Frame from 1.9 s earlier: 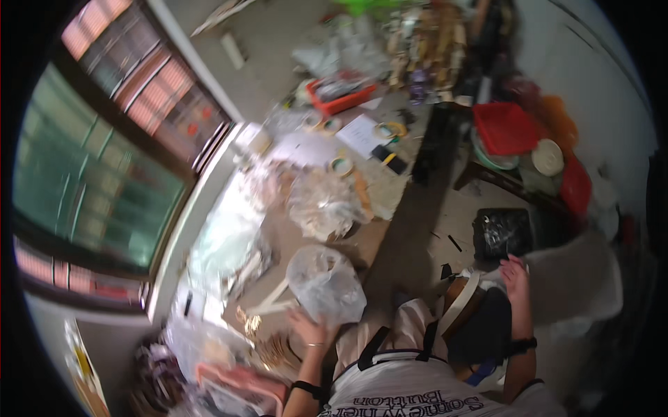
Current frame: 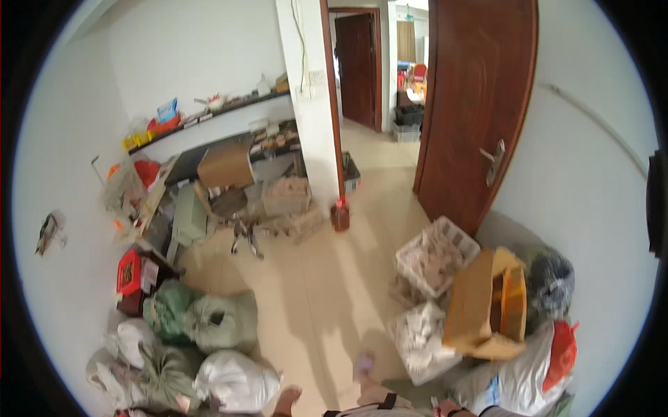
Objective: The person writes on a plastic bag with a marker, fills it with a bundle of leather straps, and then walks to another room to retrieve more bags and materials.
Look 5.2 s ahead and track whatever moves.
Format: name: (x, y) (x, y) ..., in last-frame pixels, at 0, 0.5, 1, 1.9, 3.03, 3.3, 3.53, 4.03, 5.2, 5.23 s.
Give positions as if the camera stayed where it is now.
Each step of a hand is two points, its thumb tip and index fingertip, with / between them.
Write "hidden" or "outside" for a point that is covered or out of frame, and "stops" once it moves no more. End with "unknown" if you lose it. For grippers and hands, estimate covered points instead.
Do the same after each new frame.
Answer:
left hand: (303, 379)/(300, 379) (295, 274)/(300, 283) (391, 79)/(396, 82) (396, 48)/(401, 47) (464, 92)/(465, 94) (469, 95)/(469, 97) (467, 99)/(465, 100) (472, 99)/(470, 101) (435, 90)/(434, 92) (434, 90)/(433, 93)
right hand: (442, 395)/(440, 398) (399, 257)/(396, 257) (439, 215)/(438, 219) (410, 129)/(409, 131) (489, 131)/(488, 132) (497, 120)/(497, 121) (497, 112)/(496, 113) (507, 110)/(507, 110) (434, 78)/(433, 80) (431, 79)/(430, 80)

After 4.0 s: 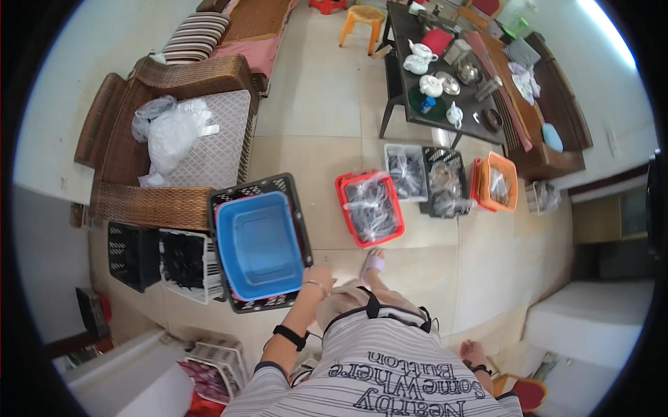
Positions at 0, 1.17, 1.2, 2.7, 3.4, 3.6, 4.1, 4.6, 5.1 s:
stack of white plastic bags: hidden hidden hidden (192, 135) (195, 95) (204, 93) (195, 109) (219, 80) (231, 83)
clear bag of black straps: (151, 115) (151, 115) (151, 115) (151, 115) (151, 115) (151, 115) (164, 115) (206, 96) (210, 102)
clear bag of black and cream straps: hidden hidden hidden hidden hidden hidden (146, 124) (159, 125) (152, 97)
left hand: (337, 281)/(331, 273) (240, 126)/(242, 129) (237, 126)/(239, 130) (217, 122)/(223, 122) (198, 94)/(202, 98) (211, 92)/(206, 98) (197, 85)/(192, 86) (224, 68)/(218, 76) (237, 75)/(234, 84)
right hand: (469, 337)/(467, 339) (287, 46)/(286, 50) (275, 48)/(274, 51) (190, 121)/(191, 105) (200, 89)/(199, 95) (164, 108)/(157, 112) (180, 89)/(179, 95) (165, 108)/(162, 104) (155, 78)/(153, 83)

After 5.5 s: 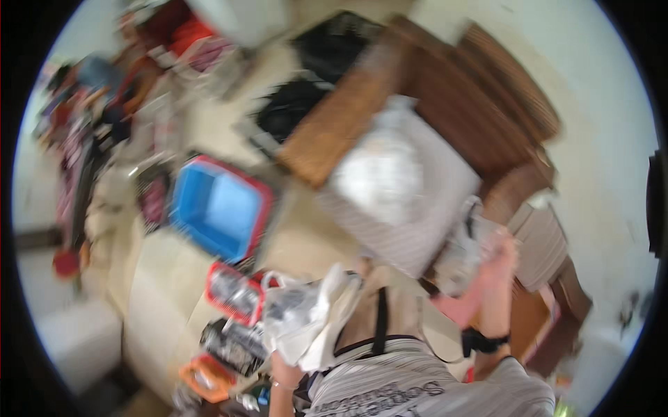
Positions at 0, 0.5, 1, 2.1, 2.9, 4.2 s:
stack of white plastic bags: (322, 323) (220, 378) (194, 382) hidden (275, 378) (75, 225)
clear bag of black straps: (287, 308) (189, 382) (155, 364) (423, 262) (231, 356) (74, 203)
clear bag of black and cream straps: (464, 250) (180, 270) (143, 361) (446, 270) (224, 353) (78, 199)
thin roll of tape: hidden hidden hidden (538, 149) (275, 280) (133, 196)
left hand: (308, 354)/(308, 339) (234, 400)/(220, 390) (199, 385)/(171, 358) (408, 267)/(403, 249) (282, 397)/(268, 389) (72, 237)/(70, 232)
right hand: (498, 235)/(497, 227) (179, 283)/(169, 277) (173, 377)/(172, 383) (532, 154)/(537, 151) (284, 277)/(288, 275) (142, 200)/(148, 200)

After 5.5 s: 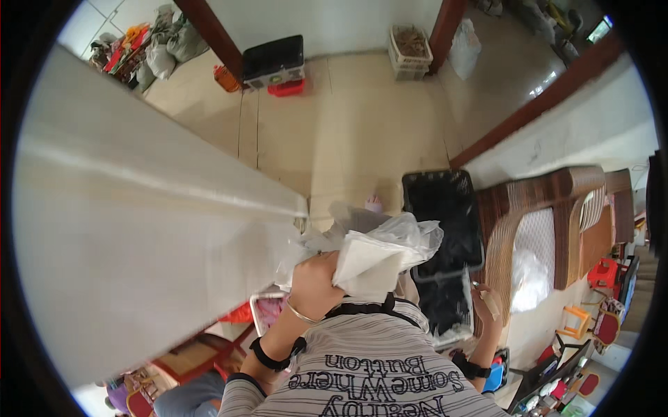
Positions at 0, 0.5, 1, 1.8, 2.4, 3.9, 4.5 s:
stack of white plastic bags: (371, 261) (262, 73) (176, 65) (123, 69) (111, 61) (68, 121) (67, 113)
clear bag of black straps: (355, 221) (278, 69) (180, 72) (124, 84) (120, 70) (71, 122) (71, 112)
clear bag of black and cream straps: (402, 231) (301, 56) (191, 55) (132, 66) (118, 60) (72, 116) (72, 107)
thin roll of tape: (476, 285) (334, 49) hidden hidden (134, 45) (89, 99) (82, 99)
left hand: (343, 279)/(347, 261) (256, 84)/(251, 79) (171, 71)/(167, 73) (122, 72)/(121, 72) (112, 64)/(110, 64) (66, 123)/(66, 124) (66, 114)/(66, 115)
right hand: (474, 288)/(476, 287) (338, 48)/(341, 49) (274, 29)/(280, 30) (174, 35)/(178, 33) (133, 45)/(135, 43) (88, 100)/(90, 99) (81, 99)/(83, 98)

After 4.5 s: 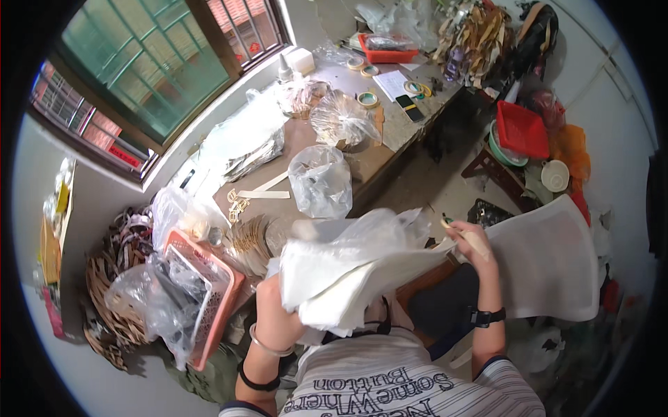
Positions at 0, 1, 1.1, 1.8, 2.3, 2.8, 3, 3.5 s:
stack of white plastic bags: (339, 279) (456, 124) (435, 92) (330, 60) (331, 47) (392, 23) (413, 33) (418, 47)
clear bag of black straps: (350, 231) (430, 124) (430, 99) (339, 61) (346, 48) (351, 47) stops
clear bag of black and cream straps: (391, 229) (457, 120) (455, 99) hidden hidden hidden (346, 35) (346, 35)
thin roll of tape: (447, 225) (481, 140) (491, 135) (495, 104) (485, 92) (485, 90) (488, 91) (491, 101)
left hand: (328, 300)/(320, 278) (436, 127)/(433, 114) (425, 91)/(418, 85) (315, 50)/(306, 52) (322, 40)/(312, 42) (377, 14)/(368, 12) (401, 28)/(397, 27) (409, 39)/(403, 40)
right hand: (449, 233)/(451, 229) (482, 143)/(480, 146) (493, 138)/(490, 140) (496, 104)/(495, 107) (486, 93)/(485, 95) (486, 91)/(484, 93) (490, 92)/(488, 94) (492, 101)/(491, 104)

